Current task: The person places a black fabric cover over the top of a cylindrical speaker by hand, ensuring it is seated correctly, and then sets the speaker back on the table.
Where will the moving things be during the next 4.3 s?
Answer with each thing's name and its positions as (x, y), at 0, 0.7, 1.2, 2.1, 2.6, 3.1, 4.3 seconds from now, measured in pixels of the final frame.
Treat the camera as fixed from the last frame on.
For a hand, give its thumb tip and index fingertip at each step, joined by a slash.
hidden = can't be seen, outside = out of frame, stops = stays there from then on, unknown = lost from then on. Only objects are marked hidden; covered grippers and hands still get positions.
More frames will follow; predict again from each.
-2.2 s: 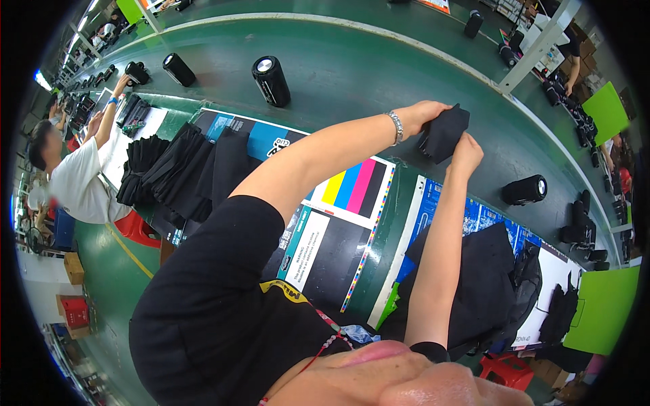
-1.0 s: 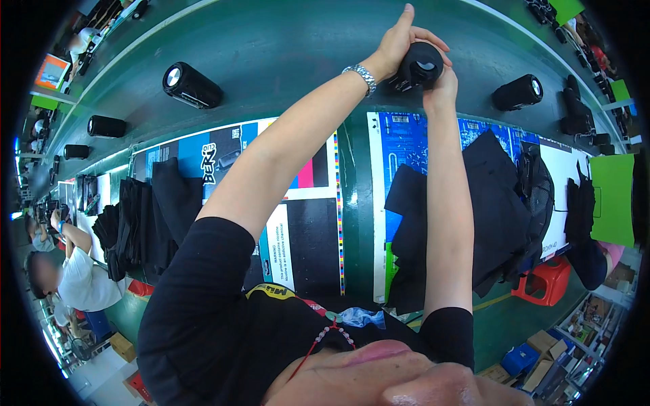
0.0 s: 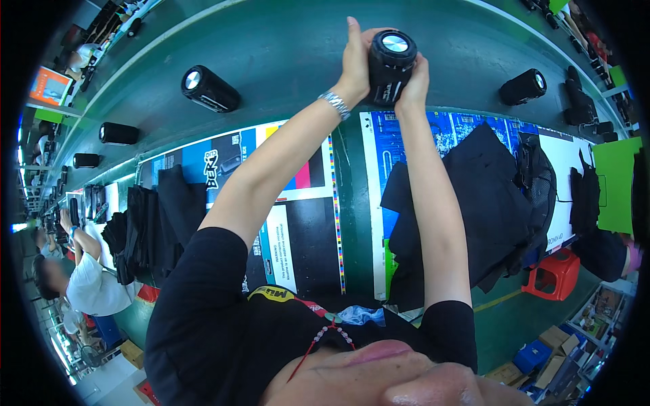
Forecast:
black cylindrical speaker: (390, 67) (346, 71) (362, 55) (370, 78) (377, 69) (385, 66) (420, 68)
black fabric cover: (390, 73) (346, 67) (357, 57) (358, 74) (370, 63) (387, 46) (420, 81)
left hand: (356, 19)/(400, 38) (283, 19)/(356, 32) (286, 48)/(310, 49) (371, 37)/(365, 45) (373, 32)/(370, 30) (388, 30)/(384, 22) (392, 30)/(419, 42)
right hand: (427, 57)/(408, 47) (384, 68)/(354, 67) (360, 49)/(381, 16) (369, 66)/(370, 58) (385, 55)/(389, 40) (391, 54)/(390, 53) (439, 30)/(414, 34)

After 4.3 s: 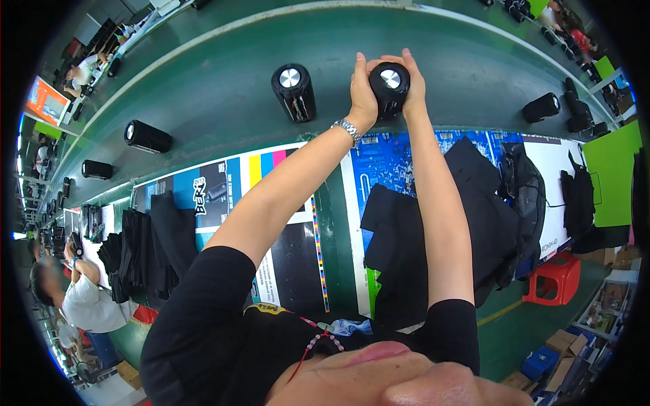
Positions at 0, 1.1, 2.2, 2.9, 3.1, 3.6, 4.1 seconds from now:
black cylindrical speaker: (389, 87) (443, 84) stops
black fabric cover: hidden (183, 225) (259, 193) (319, 159) (344, 157) (390, 63) (376, 74)
black fabric cover: hidden hidden (282, 253) (352, 217) (389, 188) (421, 99) (413, 116)
left hand: (357, 54)/(384, 61) (178, 225)/(165, 223) (249, 199)/(238, 176) (281, 148)/(287, 154) (322, 125)/(331, 127) (357, 51)/(358, 54) (343, 91)/(343, 98)
right hand: (404, 47)/(382, 53) (352, 97)/(344, 97) (271, 187)/(267, 188) (357, 155)/(345, 149) (377, 135)/(374, 131) (401, 49)/(404, 51) (385, 71)/(390, 67)

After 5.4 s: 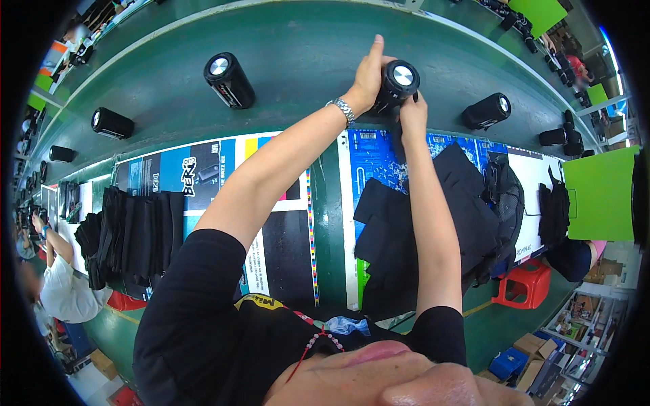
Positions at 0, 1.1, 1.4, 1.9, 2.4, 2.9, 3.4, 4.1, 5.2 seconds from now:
black cylindrical speaker: (395, 87) (384, 71) (366, 69) (374, 72) (387, 77) (393, 71) (407, 75) (475, 97) (475, 97)
black fabric cover: (391, 98) (388, 66) (367, 48) (373, 67) (398, 62) (403, 52) (402, 83) (421, 82) hidden
black fabric cover: (399, 140) (451, 111) (428, 107) (394, 102) (410, 107) (450, 110) (429, 53) (470, 104) (364, 125)
left hand: (367, 35)/(399, 60) (335, 43)/(347, 47) (352, 44)/(359, 51) (380, 40)/(376, 39) (410, 47)/(402, 41) (391, 13)/(401, 26) (381, 39)/(406, 51) (384, 72)/(388, 77) (355, 105)/(365, 94)
right hand: (409, 84)/(399, 89) (379, 71)/(405, 55) (362, 63)/(388, 40) (377, 69)/(400, 53) (390, 64)/(393, 64) (431, 73)/(430, 66) (419, 45)/(410, 50) (500, 83)/(477, 75) (383, 104)/(386, 93)

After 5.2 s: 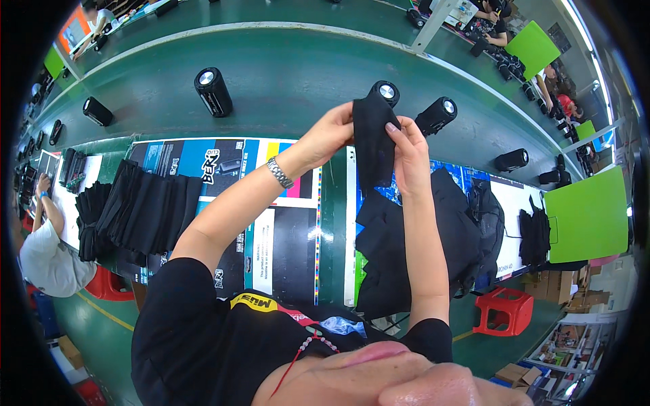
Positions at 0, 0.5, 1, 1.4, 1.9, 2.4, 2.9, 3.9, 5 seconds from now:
black cylindrical speaker: (383, 96) (383, 96) (383, 96) (383, 96) (383, 96) (402, 116) (409, 107) (397, 102) (407, 112)
black fabric cover: (374, 140) (383, 141) (397, 100) (382, 103) (382, 110) (388, 129) (397, 112) (380, 111) (408, 100)
left hand: (370, 123)/(377, 116) (376, 121)/(385, 117) (386, 83)/(387, 85) (367, 95)/(370, 99) (392, 85)/(395, 97) (383, 103)/(376, 99) (376, 68)/(401, 87) (389, 83)/(390, 86) (396, 70)/(416, 89)
right hand: (390, 125)/(393, 118) (403, 117)/(403, 118) (415, 90)/(415, 95) (396, 101)/(392, 106) (399, 108)/(396, 113) (406, 124)/(402, 127) (418, 105)/(402, 96) (378, 106)/(397, 89) (439, 86)/(411, 83)

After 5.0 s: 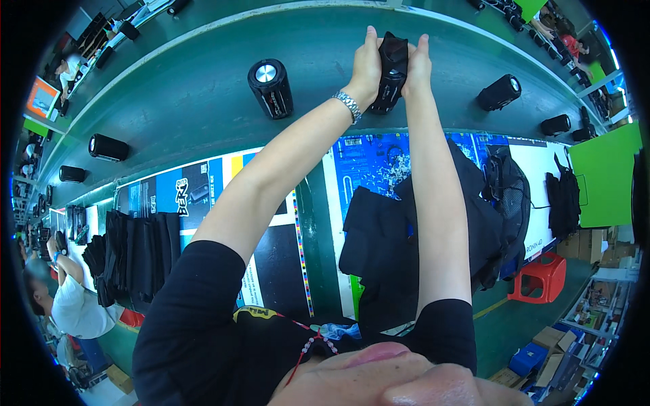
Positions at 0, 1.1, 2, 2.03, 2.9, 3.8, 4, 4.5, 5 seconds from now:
black cylindrical speaker: (388, 81) (421, 90) (488, 107) stops
black fabric cover: (392, 63) (427, 87) hidden hidden hidden hidden hidden hidden hidden
black fabric cover: hidden hidden (240, 203) (240, 209) (267, 170) (373, 140) (390, 95) (397, 75) (344, 68)
black fabric cover: hidden hidden (257, 207) (256, 212) (307, 231) (404, 171) (408, 130) (413, 111) (366, 116)
left hand: (367, 30)/(398, 48) (196, 212)/(183, 199) (222, 226)/(215, 203) (211, 221)/(201, 196) (265, 172)/(260, 168) (354, 116)/(366, 123) (376, 80)/(378, 76) (380, 64)/(374, 63) (332, 51)/(329, 55)
right hand: (428, 39)/(394, 42) (419, 64)/(442, 65) (258, 190)/(253, 175) (264, 189)/(259, 172) (296, 173)/(303, 168) (400, 115)/(403, 111) (417, 78)/(421, 75) (415, 60)/(415, 60) (370, 56)/(372, 64)

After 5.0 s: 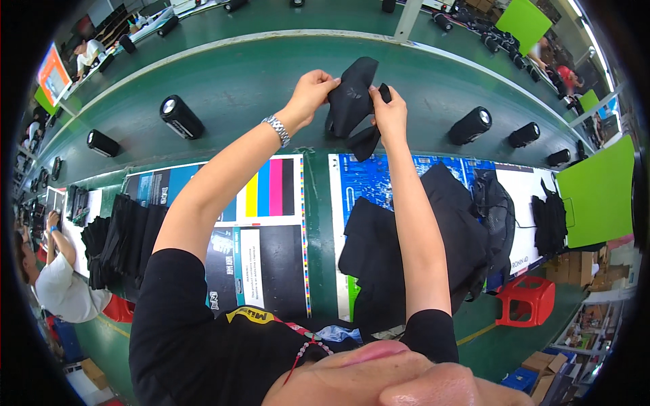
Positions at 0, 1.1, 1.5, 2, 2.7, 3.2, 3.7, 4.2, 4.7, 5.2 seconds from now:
black cylindrical speaker: (340, 118) (340, 118) (370, 114) (380, 113) (344, 80) (356, 109) (375, 112) (385, 110) (395, 112) (401, 113)
black fabric cover: (351, 95) (375, 102) (379, 114) (382, 122) (368, 73) (359, 106) (385, 96) (391, 94) (395, 119) (399, 116)
black fabric cover: (367, 139) (398, 144) (391, 154) (394, 158) (376, 137) (377, 156) (395, 150) (438, 147) (446, 133) (455, 118)
left hand: (343, 79)/(340, 83) (357, 87)/(357, 93) (371, 99)/(370, 102) (371, 106)/(369, 101) (300, 70)/(322, 73) (367, 84)/(364, 87) (390, 85)/(383, 83) (382, 59)/(385, 63) (371, 87)/(390, 95) (356, 88)/(361, 91)
right hand: (375, 87)/(376, 94) (383, 96)/(388, 99) (393, 107)/(395, 115) (396, 118)/(400, 121) (367, 86)/(384, 77) (357, 110)/(377, 93) (378, 97)/(389, 99) (424, 104)/(425, 104) (404, 93)/(396, 93) (492, 99)/(460, 86)

